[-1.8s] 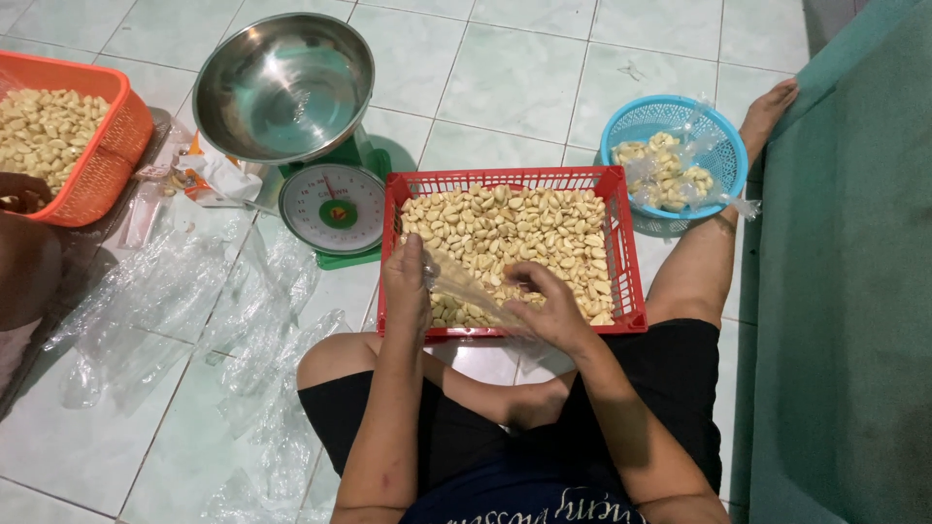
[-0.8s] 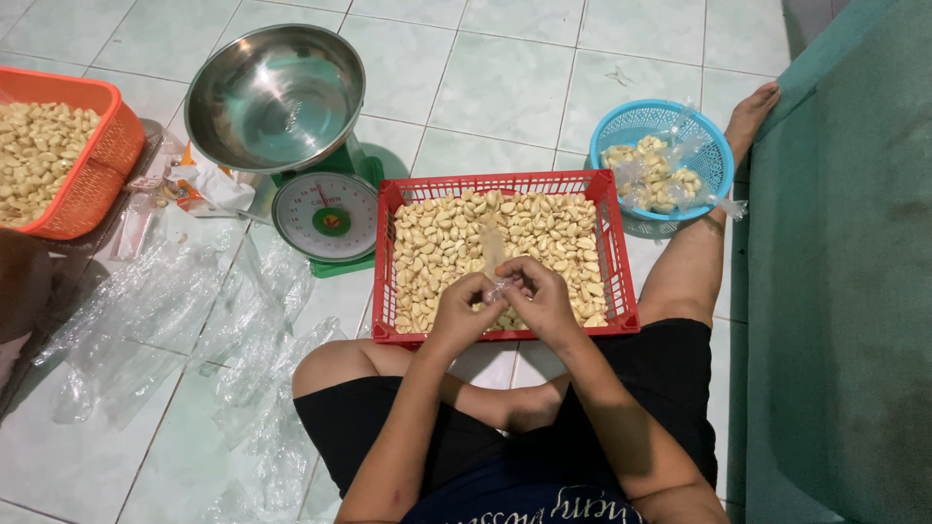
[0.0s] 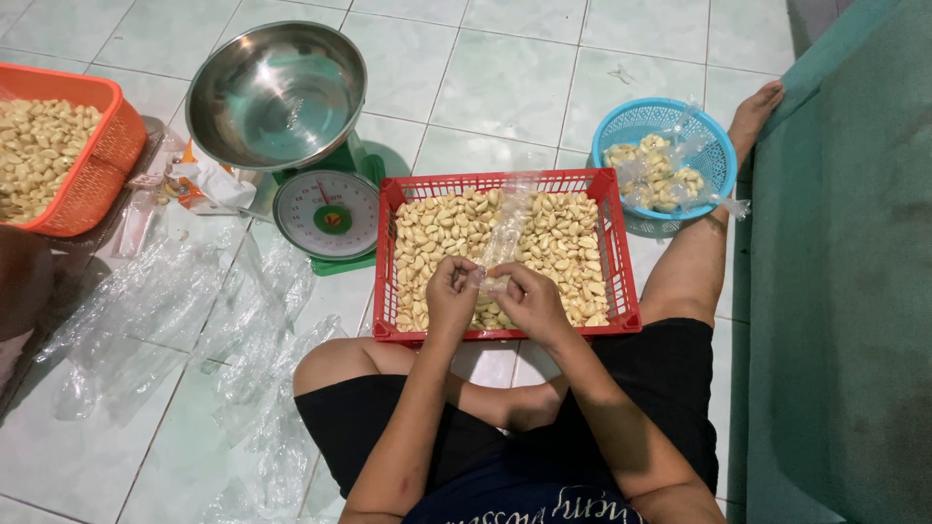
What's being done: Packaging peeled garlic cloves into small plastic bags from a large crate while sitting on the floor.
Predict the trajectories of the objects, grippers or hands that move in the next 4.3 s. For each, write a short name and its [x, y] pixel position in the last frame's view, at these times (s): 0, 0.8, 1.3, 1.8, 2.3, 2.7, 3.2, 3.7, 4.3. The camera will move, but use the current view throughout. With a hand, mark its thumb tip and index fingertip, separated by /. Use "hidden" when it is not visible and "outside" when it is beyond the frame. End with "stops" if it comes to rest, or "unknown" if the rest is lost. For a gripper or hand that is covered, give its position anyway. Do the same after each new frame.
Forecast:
small clear plastic bag: [499, 253] [496, 260] [498, 288] [489, 281] [490, 281] [500, 281] [491, 278] [478, 277] [436, 278]
left hand: [475, 276]/[473, 267] [473, 288]/[470, 279] [489, 299]/[486, 287] [488, 290]/[480, 285] [486, 292]/[469, 271] [486, 304]/[482, 285] [472, 289]/[485, 279] [459, 286]/[469, 269] [412, 287]/[421, 270]
right hand: [494, 296]/[494, 278] [497, 288]/[496, 271] [523, 274]/[518, 268] [514, 281]/[510, 267] [489, 292]/[495, 264] [514, 279]/[512, 270] [492, 293]/[492, 266] [491, 282]/[493, 263] [534, 302]/[553, 288]

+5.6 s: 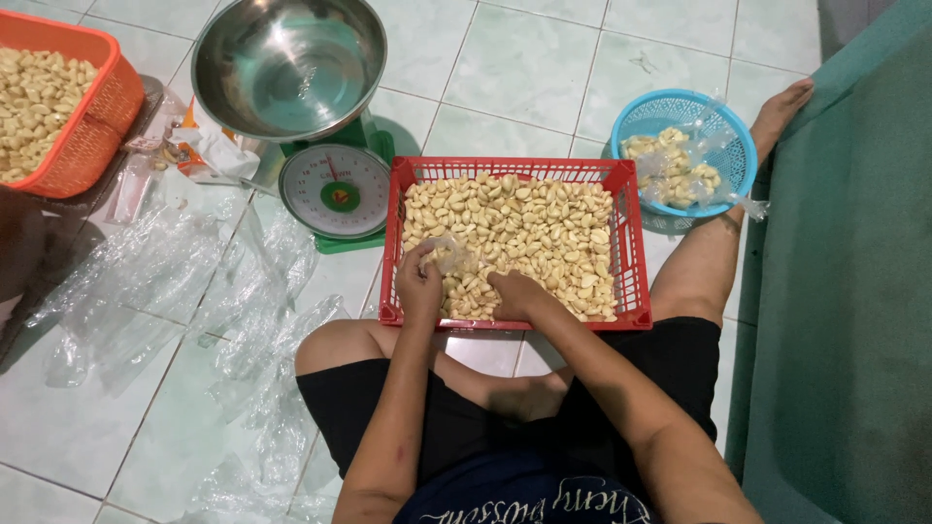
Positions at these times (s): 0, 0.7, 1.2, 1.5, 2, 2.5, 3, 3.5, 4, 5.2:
small clear plastic bag: [450, 258] [508, 264] [513, 265] [509, 261] [478, 245] [471, 248] [479, 250] [484, 255] [501, 259] [472, 237]
left hand: [427, 266]/[433, 248] [498, 273]/[501, 253] [509, 274]/[510, 252] [502, 268]/[502, 244] [472, 257]/[470, 229] [463, 260]/[463, 232] [466, 260]/[470, 234] [472, 265]/[478, 237] [490, 269]/[496, 244] [466, 251]/[464, 216]
right hand: [491, 312]/[489, 286] [555, 221]/[534, 221] [543, 219]/[531, 230] [558, 211]/[539, 216] [513, 293]/[525, 255] [520, 295]/[533, 275] [510, 304]/[521, 285] [519, 305]/[517, 295] [543, 243]/[527, 245] [479, 297]/[479, 259]

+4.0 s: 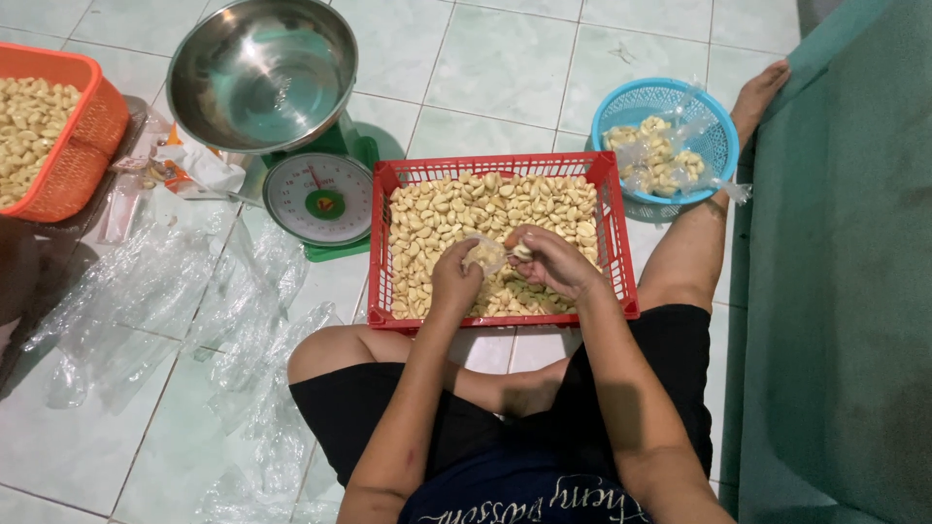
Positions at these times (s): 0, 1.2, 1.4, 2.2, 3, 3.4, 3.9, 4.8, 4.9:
small clear plastic bag: [485, 256] [454, 236] [454, 235] [476, 248] [497, 257] [479, 254] [465, 252] [479, 255] [479, 253]
handful of peeled garlic cloves: hidden hidden hidden [532, 256] [507, 248] hidden hidden hidden hidden
left hand: [474, 267]/[479, 241] [448, 249]/[444, 215] [448, 251]/[446, 216] [468, 267]/[471, 234] [489, 271]/[496, 240] [467, 270]/[472, 237] [451, 269]/[457, 233] [474, 271]/[479, 237] [473, 270]/[480, 236]
right hand: [524, 238]/[509, 241] [468, 295]/[466, 257] [462, 299]/[472, 264] [532, 227]/[518, 234] [512, 221]/[503, 221] [506, 281]/[511, 254] [502, 304]/[497, 290] [482, 245]/[475, 232] [488, 244]/[482, 236]

